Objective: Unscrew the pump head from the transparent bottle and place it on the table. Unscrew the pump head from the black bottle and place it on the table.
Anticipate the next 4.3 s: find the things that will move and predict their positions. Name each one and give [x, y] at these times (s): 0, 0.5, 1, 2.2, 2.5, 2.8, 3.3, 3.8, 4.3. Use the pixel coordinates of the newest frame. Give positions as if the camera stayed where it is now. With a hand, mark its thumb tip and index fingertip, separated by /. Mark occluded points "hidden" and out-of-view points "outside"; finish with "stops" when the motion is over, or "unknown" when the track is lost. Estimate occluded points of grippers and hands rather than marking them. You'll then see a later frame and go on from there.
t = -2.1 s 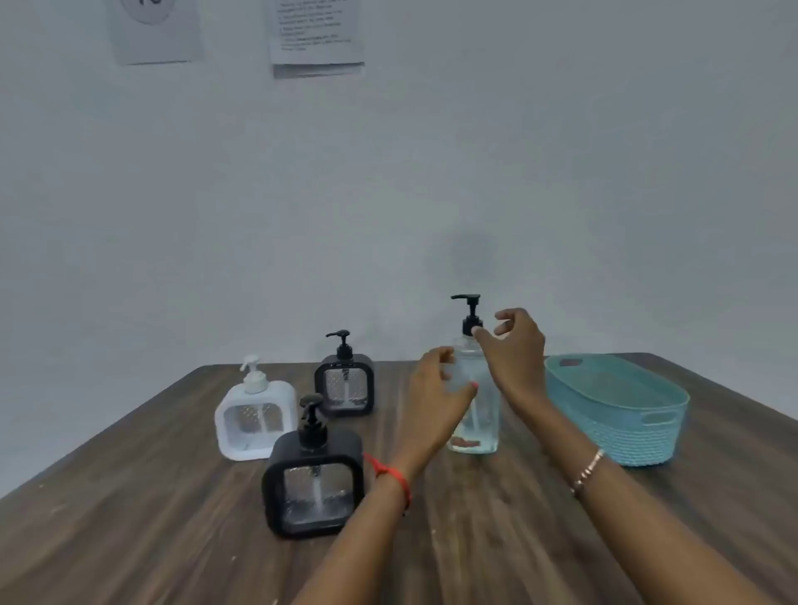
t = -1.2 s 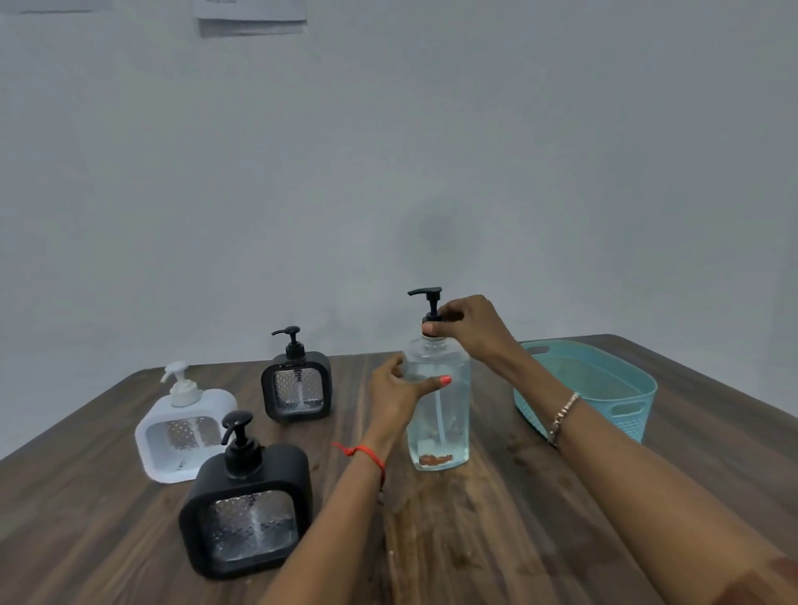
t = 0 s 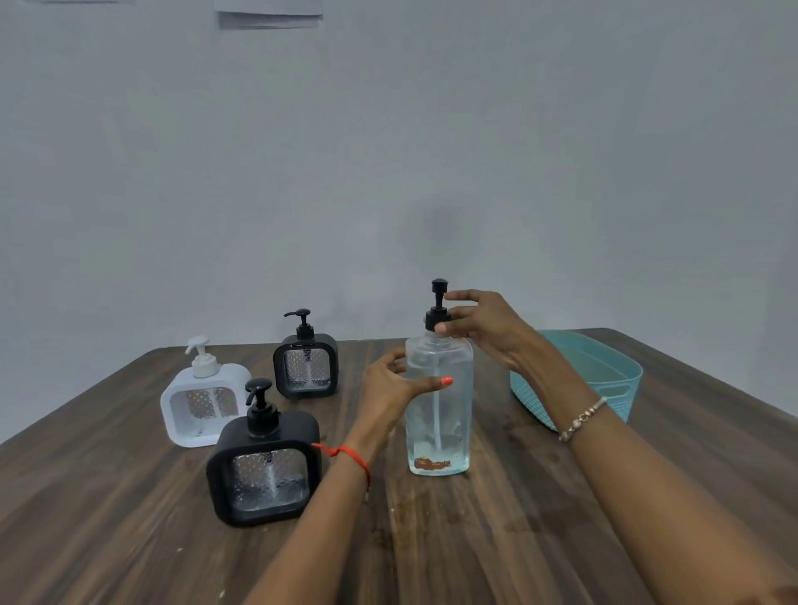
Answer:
black pump head with long tube: [438, 316] [438, 318] [442, 308] [514, 442] [511, 458] [459, 510] stops
black square bottle: [264, 470] [264, 470] [264, 470] [264, 470] [264, 470] [264, 470] [264, 470] [302, 436] [305, 432]
black pump head with short tube: [262, 413] [262, 413] [262, 413] [262, 413] [262, 413] [262, 413] [262, 413] [298, 366] [314, 352]
left hand: [451, 380]/[419, 350] [451, 380]/[419, 351] [451, 382]/[422, 353] [451, 386]/[426, 355] [451, 388]/[429, 360] [420, 382]/[384, 337] [259, 451]/[216, 391] [295, 420]/[291, 388] [294, 409]/[307, 370]
right hand: [437, 334]/[442, 304] [442, 333]/[446, 298] [434, 321]/[444, 289] [526, 447]/[504, 440] [527, 452]/[491, 429] [474, 371]/[454, 367] [235, 435]/[262, 436] [278, 393]/[298, 392] [305, 376]/[287, 360]

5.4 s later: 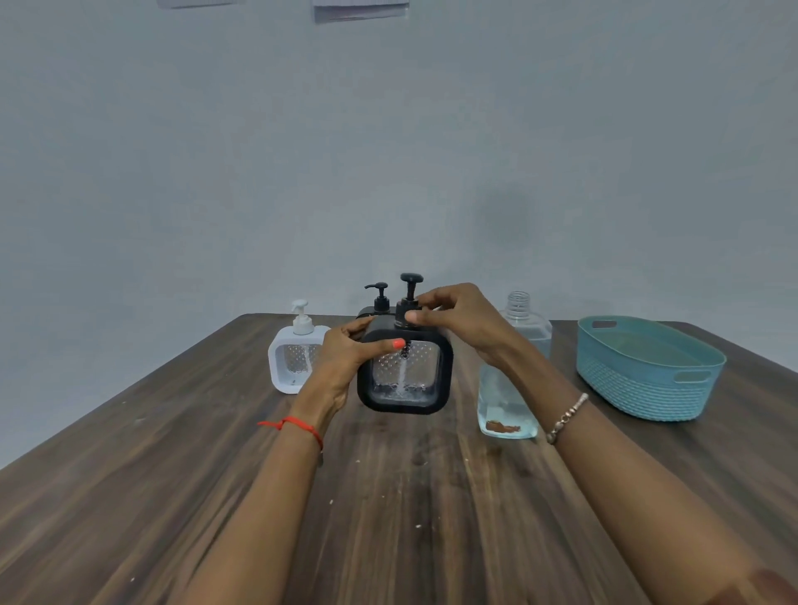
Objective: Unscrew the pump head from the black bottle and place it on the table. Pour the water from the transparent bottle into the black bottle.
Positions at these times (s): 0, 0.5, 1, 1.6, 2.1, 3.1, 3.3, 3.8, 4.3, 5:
tall transparent bottle: [511, 373] [511, 373] [511, 373] [511, 373] [511, 373] [512, 373] [513, 374] [519, 371] [539, 351] [543, 346]
black square bottle: [405, 367] [404, 370] [399, 370] [371, 381] [348, 374] [438, 355] [435, 348] [432, 341] [442, 336] [441, 339]
black pump head with short tube: [409, 307] [406, 311] [403, 308] [448, 248] [417, 411] [418, 429] stops
left hand: [404, 348]/[395, 321] [406, 351]/[394, 324] [401, 353]/[388, 326] [371, 362]/[359, 338] [343, 351]/[332, 333] [437, 336]/[419, 316] [443, 331]/[411, 309] [448, 334]/[413, 304] [469, 334]/[441, 306] [471, 337]/[435, 311]
right hand: [406, 316]/[407, 307] [403, 319]/[413, 283] [382, 324]/[406, 311] [431, 257]/[440, 248] [421, 412]/[403, 396] [506, 367]/[522, 328] [493, 367]/[503, 334] [489, 360]/[521, 320] [504, 354]/[525, 298] [508, 353]/[513, 295]

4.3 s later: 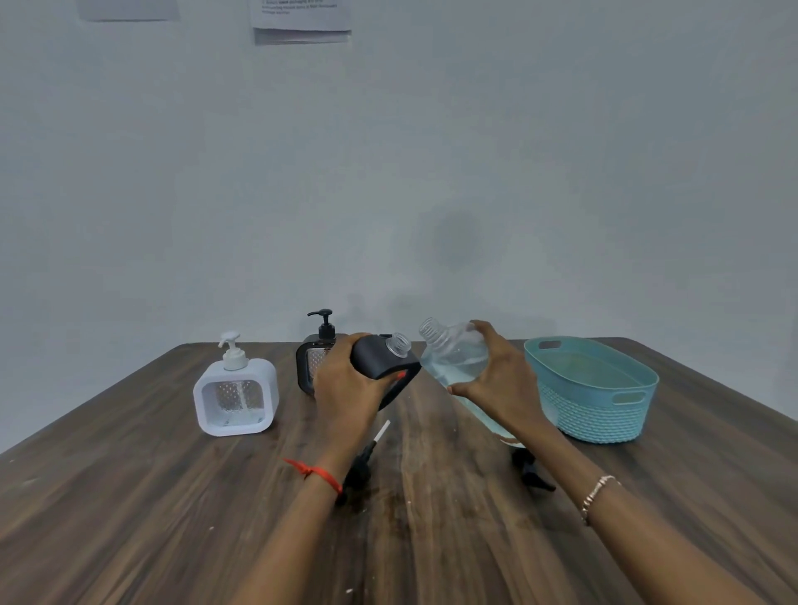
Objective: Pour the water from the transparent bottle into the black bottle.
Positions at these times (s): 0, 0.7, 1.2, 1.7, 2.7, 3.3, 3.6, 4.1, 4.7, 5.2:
tall transparent bottle: [480, 380] [484, 374] [487, 368] [493, 366] [503, 357] [502, 357] [506, 359] [513, 357] stops
black square bottle: [377, 371] [377, 373] [377, 378] [382, 383] [387, 382] [386, 385] [387, 390] stops
left hand: [406, 366]/[376, 338] [409, 369]/[371, 343] [410, 373]/[370, 346] [412, 375]/[372, 352] [420, 369]/[377, 349] [417, 372]/[373, 352] stops
right hand: [445, 385]/[465, 325] [450, 383]/[453, 322] [455, 378]/[450, 315] [464, 372]/[451, 310] [471, 364]/[454, 304] [470, 364]/[452, 305] [473, 367]/[454, 310] stops

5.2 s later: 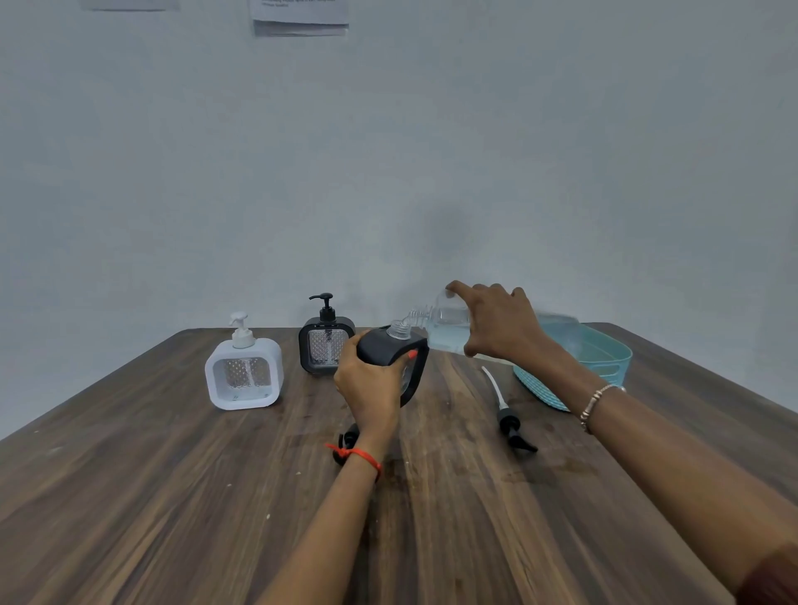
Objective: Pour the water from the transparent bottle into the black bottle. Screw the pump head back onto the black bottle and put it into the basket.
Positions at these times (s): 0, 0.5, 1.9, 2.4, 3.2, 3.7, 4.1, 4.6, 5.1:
tall transparent bottle: [500, 329] [500, 334] [500, 326] [505, 326] [465, 355] [446, 370] [445, 377] stops
black square bottle: [390, 364] [389, 365] [390, 365] [394, 366] [374, 370] [346, 372] [342, 375] [322, 371] [302, 374]
black pump head with short tube: [349, 440] [349, 440] [349, 440] [349, 440] [349, 440] [349, 440] [349, 440] [349, 440] [358, 403]
left hand: [414, 348]/[371, 327] [414, 348]/[372, 327] [413, 345]/[369, 325] [418, 347]/[375, 327] [384, 342]/[356, 330] [349, 350]/[331, 330] [342, 353]/[324, 332] [321, 347]/[304, 330] [301, 353]/[284, 334]
right hand: [470, 342]/[448, 287] [468, 349]/[450, 292] [467, 345]/[448, 285] [470, 348]/[449, 290] [436, 346]/[454, 299] [426, 366]/[444, 324] [425, 375]/[442, 325] [387, 417]/[376, 412] [371, 404]/[352, 395]

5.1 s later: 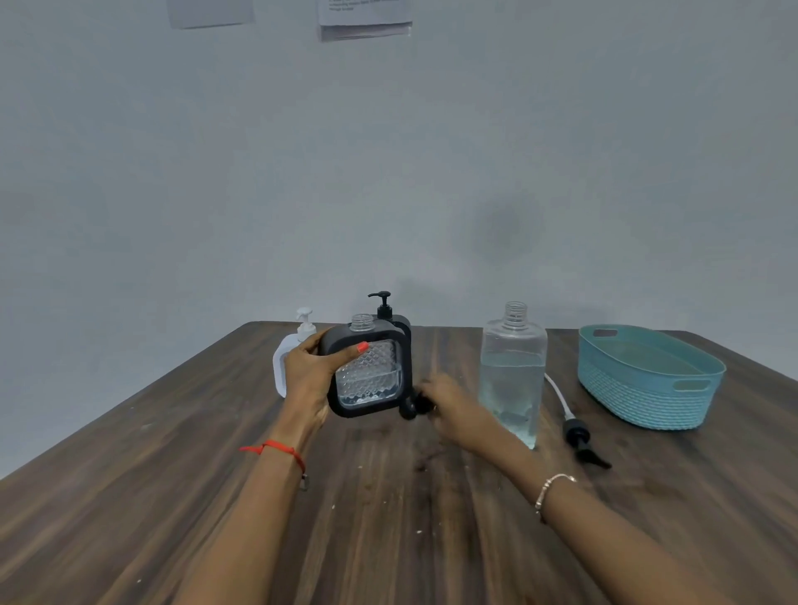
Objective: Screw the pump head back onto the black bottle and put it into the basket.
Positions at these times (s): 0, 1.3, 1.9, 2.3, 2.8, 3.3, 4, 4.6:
black square bottle: [367, 371] [423, 354] [420, 360] [421, 361] [420, 367] [419, 369] [412, 363] [406, 371]
black pump head with short tube: [421, 403] [426, 275] [419, 299] [421, 301] [423, 307] [423, 309] [418, 305] [408, 309]
left hand: [366, 350]/[349, 331] [422, 333]/[405, 308] [420, 337]/[405, 315] [421, 339]/[407, 316] [419, 346]/[406, 319] [418, 349]/[406, 320] [419, 347]/[398, 317] [405, 351]/[398, 321]
right hand: [431, 404]/[412, 394] [408, 284]/[414, 275] [426, 295]/[435, 306] [412, 299]/[416, 304] [407, 311]/[409, 306] [397, 314]/[406, 308] [396, 311]/[405, 305] [399, 324]/[388, 301]

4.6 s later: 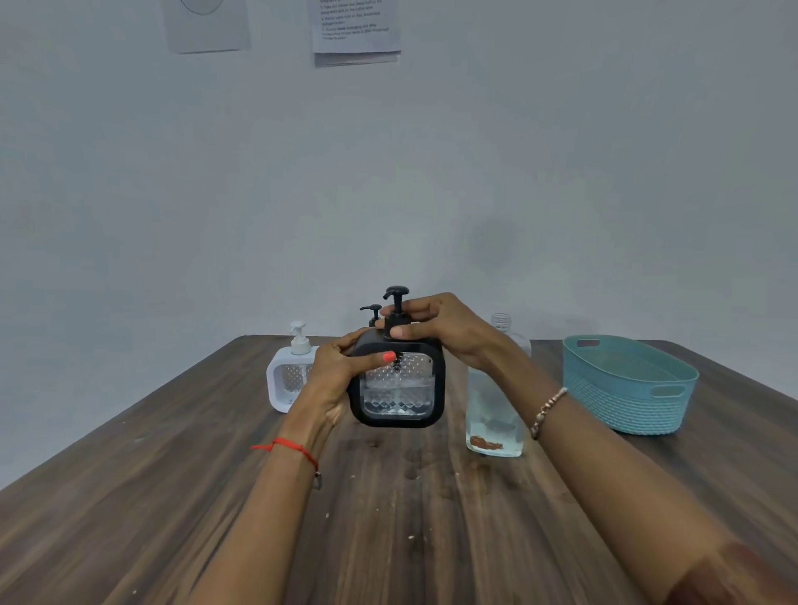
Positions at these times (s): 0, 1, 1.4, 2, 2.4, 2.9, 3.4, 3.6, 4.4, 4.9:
black square bottle: [397, 380] [379, 397] [355, 428] [376, 375] [480, 291] [634, 298] [644, 336] [649, 344] [646, 374] [653, 377]
black pump head with short tube: [398, 321] [384, 346] [360, 374] [377, 320] [481, 231] [634, 242] [647, 293] [648, 302] [644, 348] [651, 352]
left hand: [395, 361]/[389, 333] [380, 383]/[368, 351] [356, 418]/[349, 382] [377, 356]/[359, 327] [474, 266]/[462, 250] [625, 272]/[604, 258] [637, 317]/[611, 301] [640, 327]/[614, 312] [645, 369]/[620, 354] [651, 339]/[619, 318]
right hand: [390, 335]/[380, 314] [375, 350]/[377, 331] [368, 425]/[368, 380] [390, 367]/[395, 330] [492, 281]/[496, 259] [644, 289]/[647, 264] [659, 331]/[661, 307] [664, 338]/[664, 315] [674, 378]/[657, 357] [681, 334]/[679, 312]

